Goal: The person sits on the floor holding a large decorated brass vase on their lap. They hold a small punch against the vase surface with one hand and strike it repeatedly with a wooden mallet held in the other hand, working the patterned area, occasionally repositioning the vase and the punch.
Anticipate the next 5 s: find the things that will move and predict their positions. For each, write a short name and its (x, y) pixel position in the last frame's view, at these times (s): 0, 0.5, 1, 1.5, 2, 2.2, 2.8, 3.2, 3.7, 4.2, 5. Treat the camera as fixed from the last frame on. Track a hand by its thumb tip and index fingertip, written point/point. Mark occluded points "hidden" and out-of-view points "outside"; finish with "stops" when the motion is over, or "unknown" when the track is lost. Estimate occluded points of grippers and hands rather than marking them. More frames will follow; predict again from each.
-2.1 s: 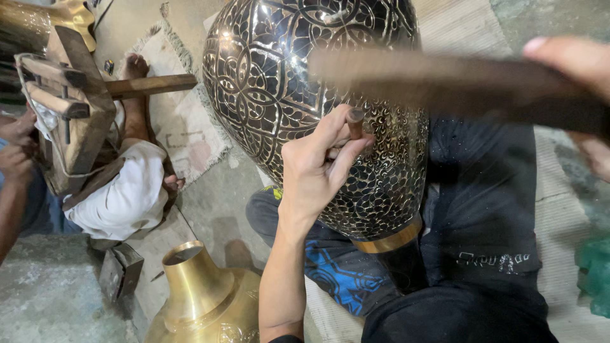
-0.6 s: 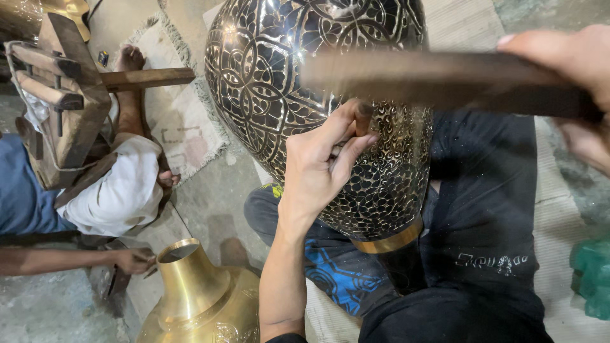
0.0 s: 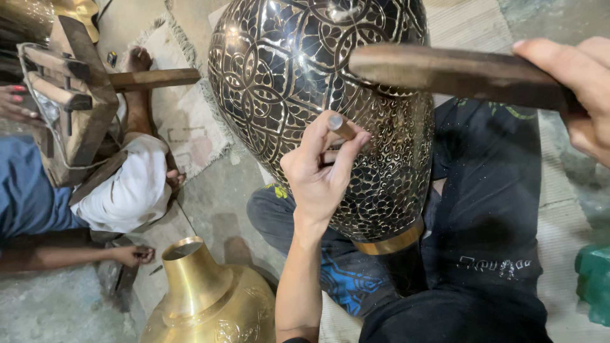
wooden mallet stick: (467, 74) (440, 44) (448, 79) (423, 106) (410, 68) (410, 65) (437, 61) (392, 66) (444, 58) (389, 106) (350, 94)
small orange-handled punch: (342, 128) (348, 125) (336, 133) (337, 132) (338, 130) (341, 129) (329, 137) (327, 139) stops
left hand: (357, 136)/(341, 113) (358, 141)/(349, 125) (352, 140)/(335, 124) (351, 138)/(338, 138) (352, 138)/(342, 122) (351, 138)/(345, 122) (351, 134)/(335, 122) (349, 137)/(323, 129) (346, 134)/(326, 129) (342, 140)/(330, 139) (341, 135)/(333, 138)
right hand: (568, 99)/(523, 44) (548, 100)/(509, 45) (540, 91)/(501, 40) (546, 83)/(488, 34) (529, 84)/(482, 30) (553, 85)/(483, 31) (539, 62)/(492, 8) (533, 57)/(485, 20) (513, 60)/(477, 17) (494, 73)/(457, 27) (475, 65)/(429, 27)

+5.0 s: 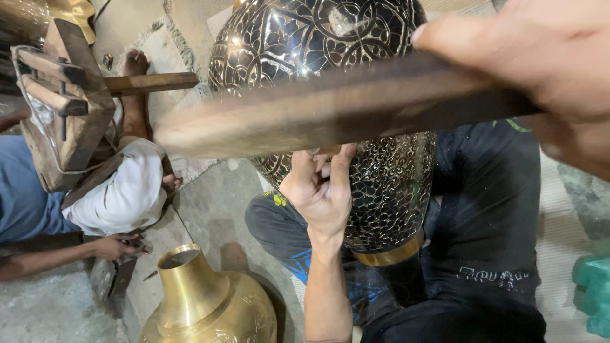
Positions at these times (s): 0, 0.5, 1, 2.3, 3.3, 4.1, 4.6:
wooden mallet stick: (353, 107) (411, 92) (396, 46) (401, 99) (501, 88) (538, 150) outside
small orange-handled punch: (327, 151) (329, 142) (330, 132) hidden (350, 112) (418, 124) (429, 122)
left hand: (341, 144)/(334, 148) (344, 142)/(335, 136) (348, 137)/(330, 120) (343, 135)/(334, 136) (362, 127)/(351, 91) (409, 147)/(433, 107) (419, 147)/(453, 102)
right hand: (478, 81)/(434, 43) (513, 75)/(477, 22) (517, 69)/(496, 21) (531, 69)/(468, 28) (542, 146)/(522, 87) (559, 202)/(579, 176) (570, 210)/(575, 191)

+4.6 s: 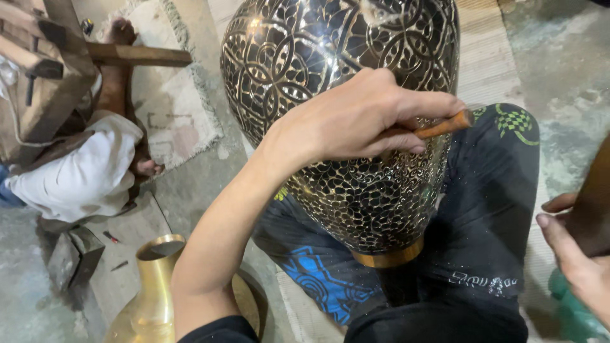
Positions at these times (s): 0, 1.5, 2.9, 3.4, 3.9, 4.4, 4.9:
wooden mallet stick: (593, 200) (578, 185) (491, 143) (492, 106) (486, 126) (496, 101) (491, 112)
small orange-handled punch: (443, 126) (442, 126) (370, 124) (373, 123) (371, 134) (377, 122) (376, 121)
left hand: (430, 150)/(471, 108) (425, 150)/(468, 107) (371, 143)/(372, 106) (375, 142)/(376, 99) (373, 141)/(373, 115) (374, 141)/(379, 99) (376, 140)/(380, 101)
right hand: (548, 222)/(554, 205) (525, 232)/(551, 192) (528, 192)/(528, 145) (532, 176)/(536, 125) (532, 164)/(538, 110) (536, 170)/(542, 116) (536, 178)/(544, 125)

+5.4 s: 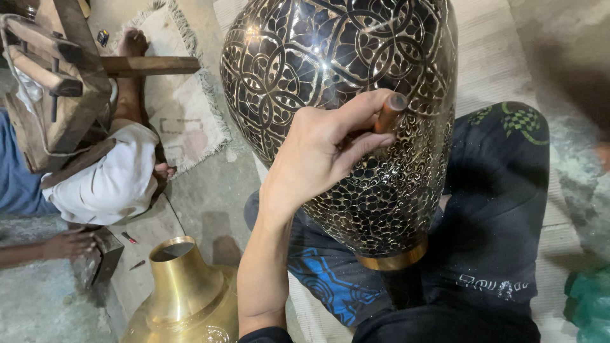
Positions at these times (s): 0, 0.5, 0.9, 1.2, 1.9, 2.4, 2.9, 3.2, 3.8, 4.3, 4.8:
wooden mallet stick: (586, 76) (550, 105) (502, 170) (563, 175) (577, 186) (581, 186) outside outside outside (553, 170) (548, 162)
small orange-handled punch: (390, 112) (384, 134) (414, 157) (425, 154) (438, 154) (436, 157) (436, 156) (438, 156) (436, 153) (425, 152) (363, 152)
left hand: (391, 138)/(397, 96) (388, 152)/(393, 120) (400, 177)/(425, 146) (414, 176)/(438, 142) (425, 175)/(450, 146) (422, 175)/(445, 149) (423, 177)/(452, 148) (421, 178)/(446, 149) (418, 174)/(446, 144) (413, 173)/(441, 144) (379, 159)/(367, 129)
right hand: (555, 186)/(563, 130) (560, 194)/(569, 137) (547, 221)/(553, 170) (570, 214)/(579, 204) (581, 218)/(590, 209) (578, 229)/(583, 214) (576, 221)/(584, 215) (579, 222)/(584, 215) (580, 223)/(585, 210) (581, 214)/(581, 198) (530, 222)/(554, 175)

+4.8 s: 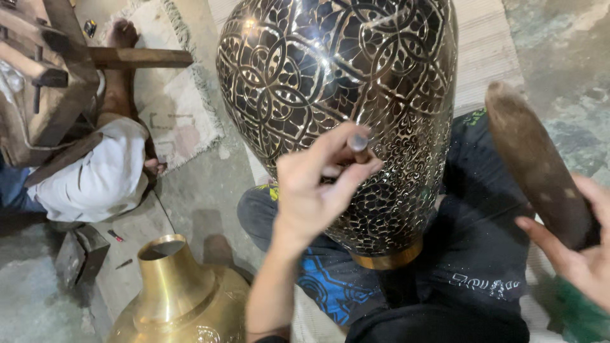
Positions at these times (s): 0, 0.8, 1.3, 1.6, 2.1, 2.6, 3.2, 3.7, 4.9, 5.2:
wooden mallet stick: (539, 164) (472, 118) (483, 139) (480, 108) (484, 135) (491, 101) (488, 110) (484, 101) (581, 209) (503, 183)
small orange-handled punch: (360, 150) (354, 149) (357, 148) (359, 147) (360, 146) (361, 145) (364, 143) (353, 141) (413, 149) (424, 150)
left hand: (376, 158)/(365, 127) (364, 154)/(358, 144) (366, 155)/(360, 138) (367, 154)/(363, 143) (368, 153)/(364, 145) (364, 154)/(364, 147) (367, 153)/(363, 149) (359, 151)/(360, 133) (405, 169)/(432, 139) (411, 173)/(423, 147)
right hand: (520, 222)/(544, 176) (552, 160)/(557, 103) (555, 151)/(561, 95) (554, 149)/(561, 94) (555, 148)/(563, 94) (558, 141)/(567, 89) (561, 136)/(571, 85) (561, 134)/(569, 84) (530, 234)/(552, 196) (524, 228)/(558, 201)

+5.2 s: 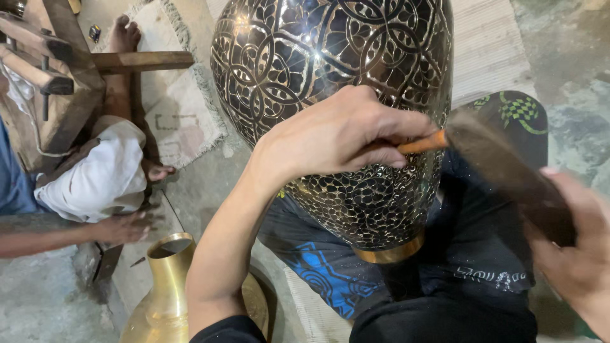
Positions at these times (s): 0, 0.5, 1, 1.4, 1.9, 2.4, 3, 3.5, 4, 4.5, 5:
wooden mallet stick: (510, 173) (494, 175) (580, 178) (559, 182) (571, 181) (583, 180) (587, 173) (590, 167) (547, 162) (505, 166) (485, 207)
small orange-handled punch: (422, 144) (423, 141) (421, 143) (422, 141) (424, 139) (427, 138) (430, 136) (427, 137) (423, 138) (225, 141) (267, 196)
left hand: (409, 167)/(421, 140) (409, 166)/(426, 133) (407, 167)/(428, 136) (408, 166)/(432, 134) (408, 163)/(433, 133) (411, 162)/(436, 132) (412, 159)/(440, 128) (414, 158)/(442, 128) (409, 163)/(423, 136) (260, 138)/(240, 130) (281, 194)/(277, 194)
right hand: (533, 219)/(568, 190) (510, 225)/(531, 175) (540, 226)/(553, 193) (547, 216)/(557, 194) (554, 213)/(561, 205) (559, 216)/(569, 201) (564, 205)/(568, 205) (549, 215)/(557, 178) (558, 210)/(568, 191) (508, 216)/(530, 176) (462, 209)/(484, 173)

